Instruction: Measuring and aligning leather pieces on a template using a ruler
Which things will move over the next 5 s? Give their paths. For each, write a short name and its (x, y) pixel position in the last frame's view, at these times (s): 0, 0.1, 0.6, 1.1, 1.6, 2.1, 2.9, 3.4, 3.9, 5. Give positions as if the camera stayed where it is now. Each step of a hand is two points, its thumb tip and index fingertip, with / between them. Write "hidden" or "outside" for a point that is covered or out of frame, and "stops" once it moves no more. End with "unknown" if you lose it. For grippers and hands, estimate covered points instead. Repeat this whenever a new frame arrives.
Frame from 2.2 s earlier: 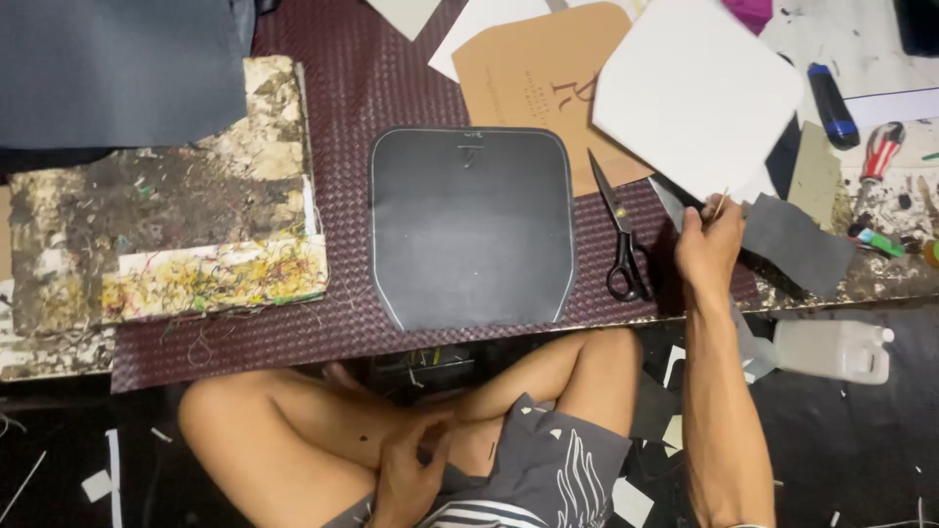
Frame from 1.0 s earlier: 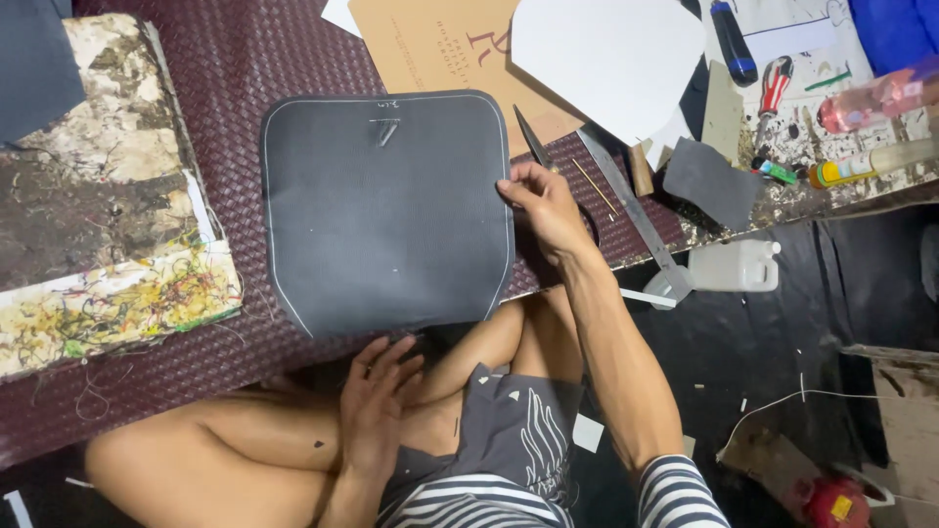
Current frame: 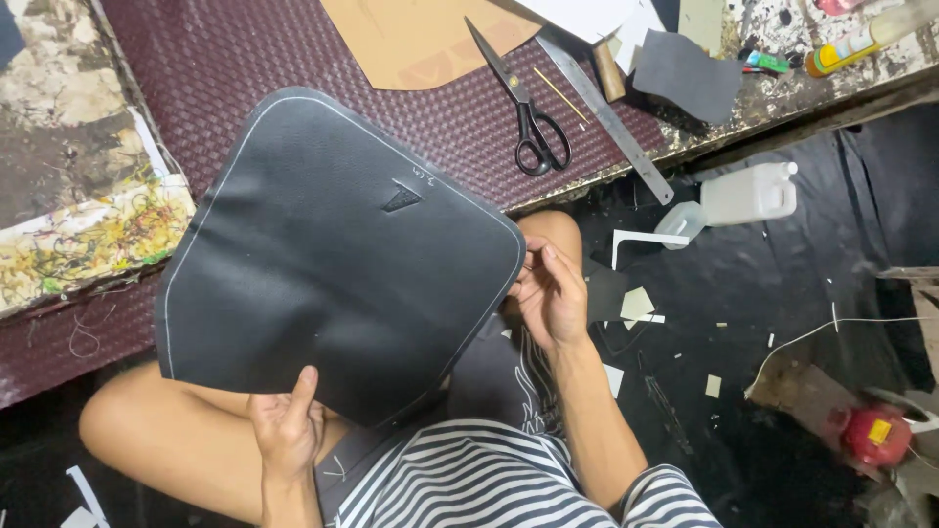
black leather panel with white outline: (340, 261) (335, 265) (361, 270) (359, 272) (348, 284) (339, 294) (299, 300) (307, 304) (319, 311) (360, 287)
long steel ruler: (606, 117) (606, 117) (606, 117) (606, 117) (606, 117) (606, 117) (606, 117) (606, 117) (606, 117) (603, 144)
left hand: (308, 377)/(294, 342) (307, 386)/(287, 351) (328, 392)/(309, 352) (315, 404)/(280, 359) (303, 410)/(239, 364) (293, 414)/(226, 368) (223, 400)/(154, 343) (223, 389)/(175, 339) (233, 381)/(199, 337) (357, 372)/(382, 344)
right hand: (548, 248)/(522, 241) (549, 255)/(522, 245) (506, 288)/(503, 270) (503, 302)/(499, 276) (499, 311)/(493, 285) (498, 329)/(493, 287) (494, 337)/(473, 287) (496, 332)/(475, 289) (488, 340)/(470, 288) (632, 190)/(645, 172)

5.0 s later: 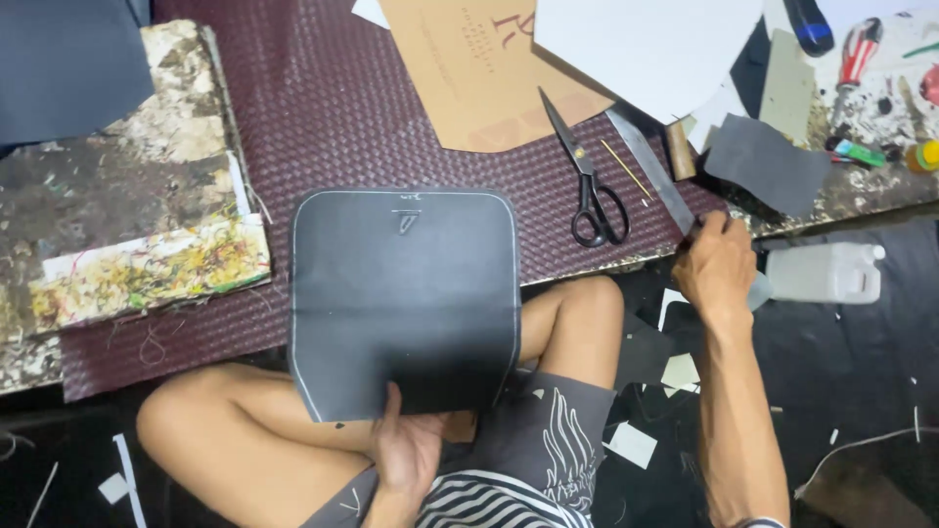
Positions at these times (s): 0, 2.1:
black leather panel with white outline: (405, 302) (459, 263)
left hand: (390, 386)/(417, 363) (505, 427)/(499, 438)

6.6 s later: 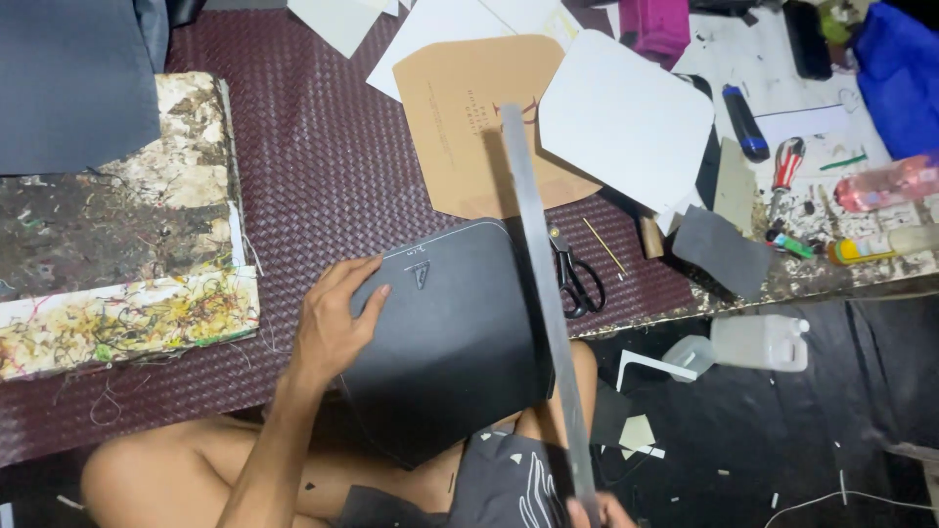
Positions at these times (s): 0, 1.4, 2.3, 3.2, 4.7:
black leather panel with white outline: (445, 337) (439, 365) (460, 400) (447, 385) (421, 343)
long steel ruler: (550, 311) (574, 207) stops
left hand: (382, 292)/(377, 259) (408, 460)/(398, 419) (290, 447)/(331, 411) (342, 502)/(352, 435) (288, 462)/(262, 420)
right hand: (575, 502)/(585, 499) (515, 435)/(503, 437) (542, 437)/(570, 382) (589, 379)/(563, 361) (527, 412)/(539, 361)

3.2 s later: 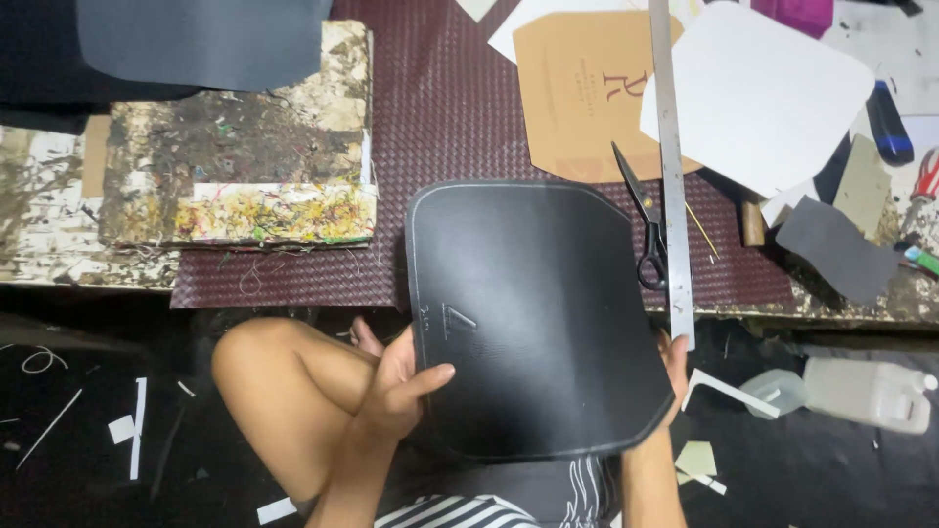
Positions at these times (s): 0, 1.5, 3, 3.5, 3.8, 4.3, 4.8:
black leather panel with white outline: (536, 318) (530, 254) (509, 277) (502, 275) (502, 276) (503, 276) (501, 268)
left hand: (445, 373)/(459, 322) (405, 331)/(390, 293) (406, 336)/(372, 273) (400, 332)/(369, 268) (399, 331)/(370, 266) (404, 328)/(373, 265) (394, 330)/(368, 275)
right hand: (668, 354)/(643, 333) (615, 342)/(632, 299) (604, 360)/(618, 311) (601, 362)/(612, 316) (610, 359)/(609, 316) (603, 352)/(610, 312) (602, 352)/(613, 309)

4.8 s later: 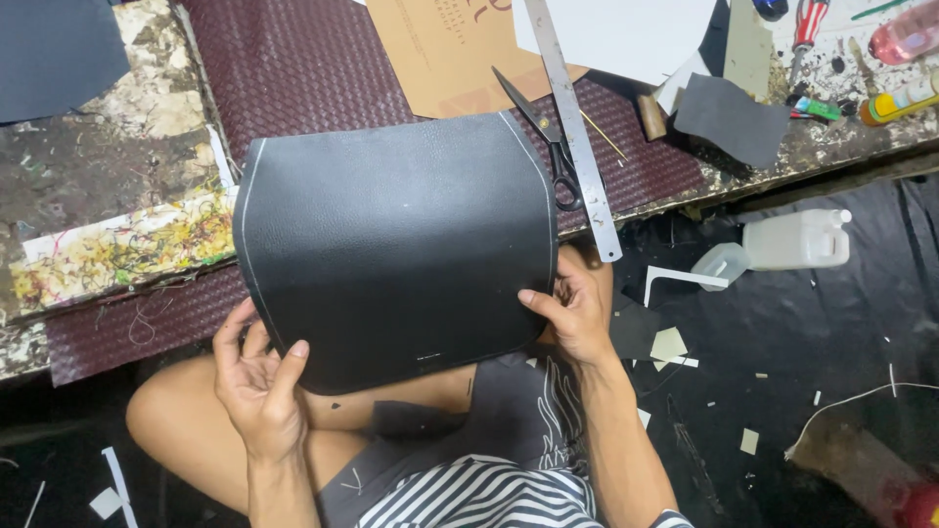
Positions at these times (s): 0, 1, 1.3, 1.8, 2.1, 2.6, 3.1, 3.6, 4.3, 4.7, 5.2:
black leather panel with white outline: (396, 249) (434, 269) (434, 292) (413, 298) (405, 299) (402, 300) (400, 300) (430, 286) (431, 281) (419, 288) (396, 261)
left hand: (302, 349)/(252, 303) (285, 351)/(275, 325) (282, 349)/(276, 325) (319, 364)/(308, 322) (310, 344)/(311, 331) (305, 341)/(306, 327) (305, 344)/(302, 322) (303, 347)/(300, 333) (280, 344)/(300, 345) (266, 341)/(281, 341) (284, 345)/(258, 305)
right hand: (525, 299)/(525, 253) (535, 287)/(532, 265) (538, 279)/(532, 267) (526, 294)/(524, 256) (521, 294)/(513, 281) (521, 305)/(513, 286) (525, 291)/(517, 275) (538, 277)/(537, 273) (533, 276)/(532, 274) (544, 272)/(544, 277) (541, 279)/(537, 249)

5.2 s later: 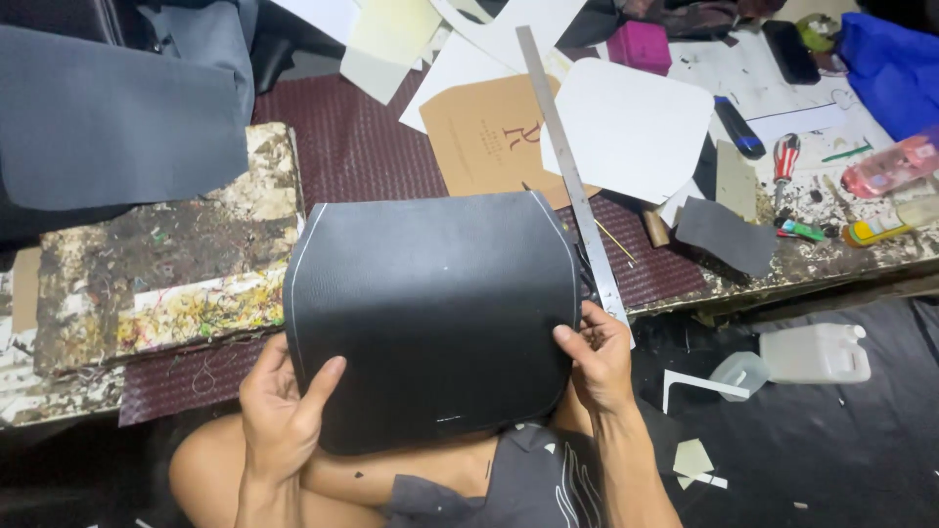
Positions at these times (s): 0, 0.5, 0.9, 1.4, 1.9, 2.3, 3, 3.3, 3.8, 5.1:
black leather panel with white outline: (431, 317) (441, 306) (445, 315) (474, 335) (460, 337) (490, 362) (438, 329) (364, 266) (467, 102) (467, 102)
left hand: (337, 370)/(322, 334) (344, 365)/(340, 340) (338, 367)/(337, 341) (345, 363)/(352, 346) (342, 419)/(368, 380) (395, 426)/(410, 415) (360, 408)/(344, 356) (351, 352)/(309, 302) (497, 426)/(495, 384) (313, 362)/(248, 296)
right hand: (558, 334)/(556, 309) (565, 331)/(566, 308) (578, 323)/(572, 310) (578, 335)/(575, 321) (563, 337)/(583, 282) (567, 351)/(589, 286) (573, 338)/(551, 324) (561, 381)/(549, 373) (541, 398)/(541, 395) (455, 358)/(469, 302)

